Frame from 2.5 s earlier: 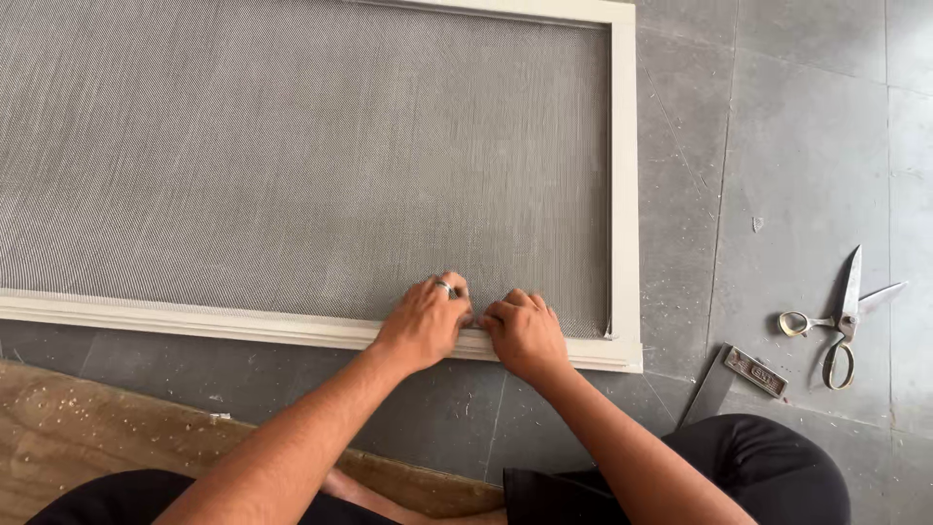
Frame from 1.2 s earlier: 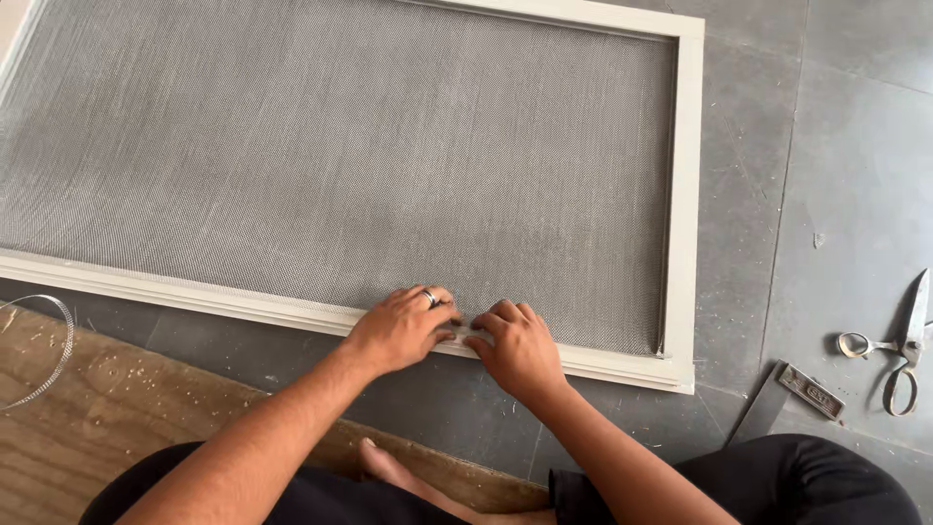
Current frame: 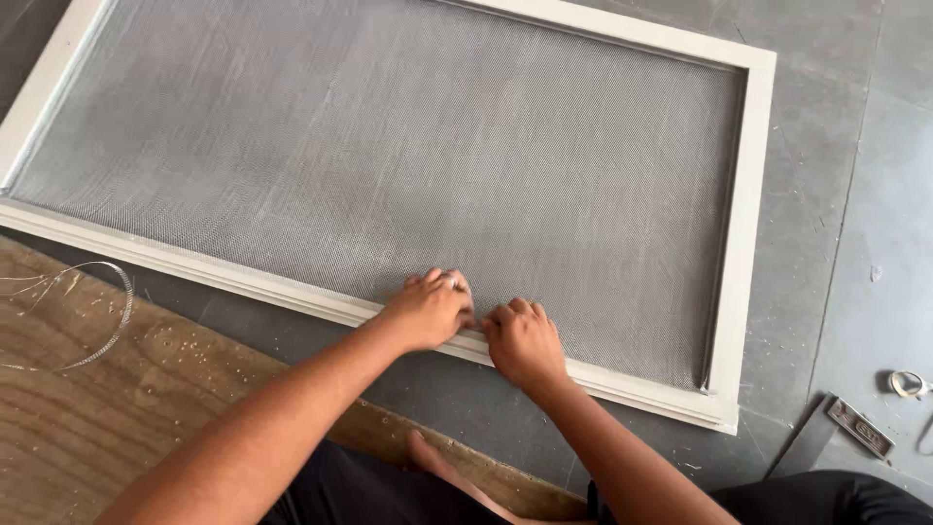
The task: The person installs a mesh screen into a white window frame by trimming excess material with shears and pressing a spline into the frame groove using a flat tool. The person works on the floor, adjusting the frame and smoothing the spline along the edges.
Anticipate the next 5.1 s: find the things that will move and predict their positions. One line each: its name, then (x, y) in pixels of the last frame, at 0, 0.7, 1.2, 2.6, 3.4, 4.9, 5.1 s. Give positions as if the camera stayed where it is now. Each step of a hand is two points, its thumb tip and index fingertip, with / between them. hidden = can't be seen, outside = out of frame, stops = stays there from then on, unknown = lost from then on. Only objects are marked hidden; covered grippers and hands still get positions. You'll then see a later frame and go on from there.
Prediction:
white window frame with mesh screen: (405, 172) (391, 195) (406, 197) (385, 206) (385, 213) (510, 151) (517, 151)
left hand: (465, 323)/(464, 315) (419, 333)/(418, 322) (403, 315)/(403, 317) (330, 307)/(331, 309) (280, 308)/(294, 307) (465, 307)/(468, 292) (472, 301)/(471, 294)
right hand: (481, 325)/(488, 319) (433, 335)/(441, 328) (416, 322)/(426, 318) (339, 315)/(354, 313) (311, 313)/(323, 312) (492, 304)/(495, 298) (498, 298)/(501, 293)

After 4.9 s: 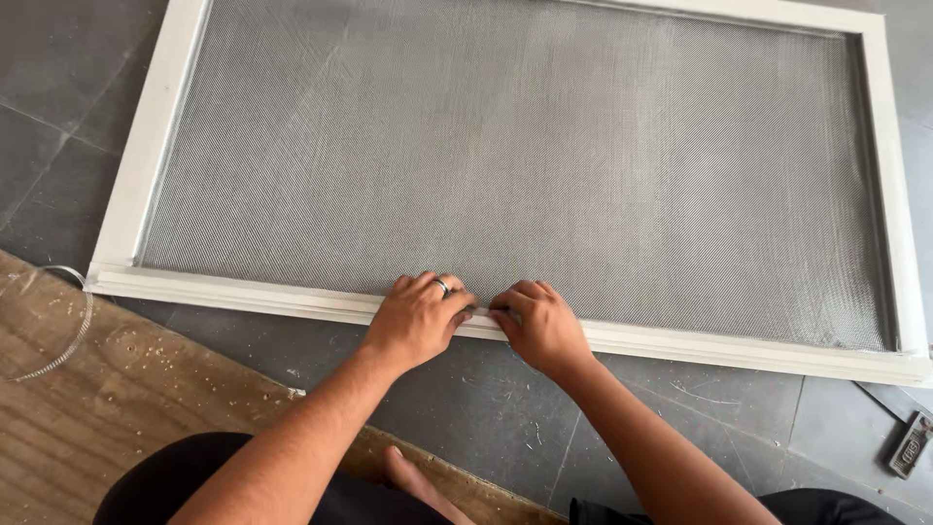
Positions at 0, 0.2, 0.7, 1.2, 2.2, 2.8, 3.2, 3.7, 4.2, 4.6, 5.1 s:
white window frame with mesh screen: (518, 153) (524, 153) (536, 157) (524, 155) (533, 158) (538, 160) (531, 158) (525, 171) (534, 171) (522, 159) (497, 160)
left hand: (467, 316)/(470, 300) (474, 310)/(473, 302) (459, 315)/(458, 294) (443, 286)/(440, 289) (389, 305)/(394, 285) (371, 289)/(373, 287) (340, 296)/(339, 285) (300, 312)/(304, 287) (311, 286)/(314, 279) (279, 304)/(282, 282) (276, 273)/(283, 273)
right hand: (494, 313)/(497, 306) (501, 307)/(504, 301) (477, 316)/(487, 301) (464, 291)/(475, 289) (408, 309)/(423, 295) (390, 289)/(402, 286) (355, 297)/(368, 290) (338, 302)/(340, 293) (337, 286)/(349, 283) (305, 303)/(322, 292) (297, 277)/(312, 277)

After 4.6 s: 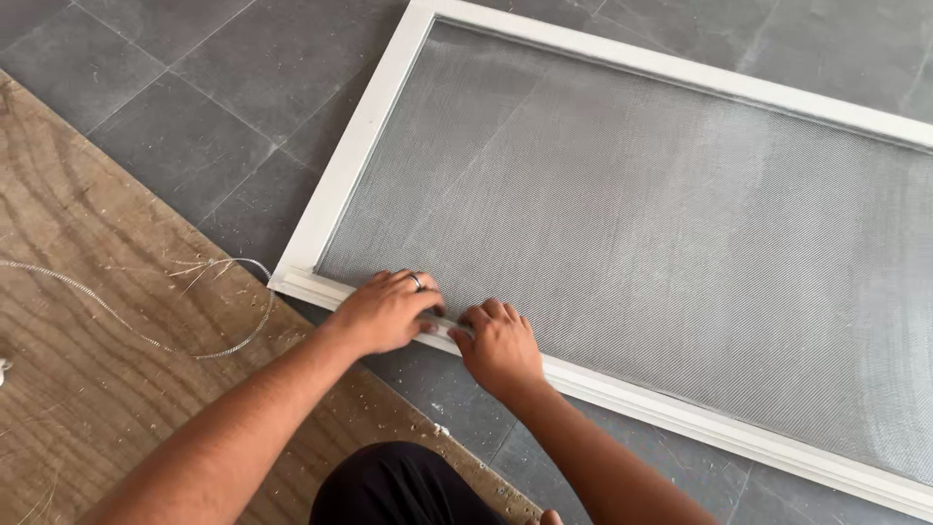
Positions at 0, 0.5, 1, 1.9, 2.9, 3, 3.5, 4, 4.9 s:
white window frame with mesh screen: (707, 245) (671, 240) (649, 241) (617, 221) (622, 225) (617, 223) (588, 199) (605, 224) (630, 240)
left hand: (435, 329)/(439, 308) (432, 297)/(434, 298) (392, 309)/(396, 291) (370, 286)/(371, 274) (342, 259)/(345, 264) (337, 264)/(340, 263) (303, 255)/(316, 249) (300, 257)/(304, 239) (306, 260)/(309, 262)
right hand: (456, 332)/(468, 324) (448, 306)/(456, 307) (409, 312)/(422, 306) (383, 290)/(395, 286) (369, 267)/(386, 268) (363, 273)/(381, 271) (326, 265)/(341, 259) (328, 273)/(338, 269) (330, 263)/(341, 258)

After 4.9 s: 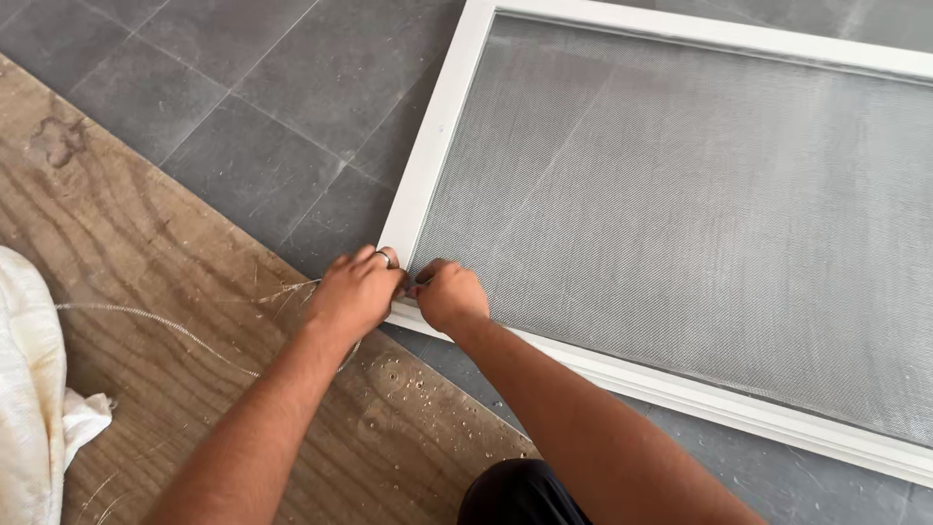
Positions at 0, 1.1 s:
white window frame with mesh screen: (765, 245) (877, 259)
left hand: (390, 288)/(392, 289) (793, 458)/(809, 409)
right hand: (412, 288)/(420, 281) outside

